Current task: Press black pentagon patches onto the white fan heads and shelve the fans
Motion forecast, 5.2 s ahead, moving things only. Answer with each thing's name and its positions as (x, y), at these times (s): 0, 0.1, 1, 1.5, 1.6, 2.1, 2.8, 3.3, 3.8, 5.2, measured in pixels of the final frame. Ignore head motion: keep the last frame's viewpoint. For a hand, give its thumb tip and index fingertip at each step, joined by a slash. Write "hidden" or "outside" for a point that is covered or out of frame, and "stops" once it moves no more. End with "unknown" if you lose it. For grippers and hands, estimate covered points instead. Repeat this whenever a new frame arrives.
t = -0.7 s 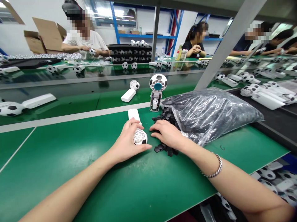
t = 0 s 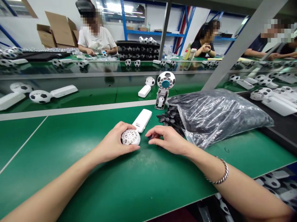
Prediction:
white handheld fan with soccer-ball head: (137, 128) (138, 130) (142, 130) (143, 129) (142, 129) (142, 130) (143, 129) (143, 129) (142, 129) (134, 124)
left hand: (138, 147)/(136, 130) (137, 146)/(136, 131) (139, 146)/(140, 133) (138, 143)/(140, 133) (138, 144)/(140, 133) (138, 145)/(140, 134) (138, 144)/(140, 133) (138, 143)/(140, 133) (137, 143)/(140, 133) (131, 130)/(125, 114)
right hand: (149, 143)/(147, 138) (148, 142)/(146, 140) (141, 143)/(141, 144) (142, 142)/(141, 144) (142, 142)/(140, 144) (140, 141)/(141, 140) (139, 142)/(148, 141) (139, 141)/(148, 140) (137, 140)/(147, 139) (146, 145)/(147, 128)

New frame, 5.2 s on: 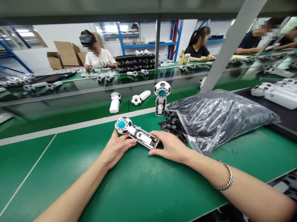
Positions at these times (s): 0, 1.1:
left hand: (133, 140)/(127, 124) (141, 148)/(141, 136)
right hand: (150, 154)/(149, 137) (147, 167)/(147, 140)

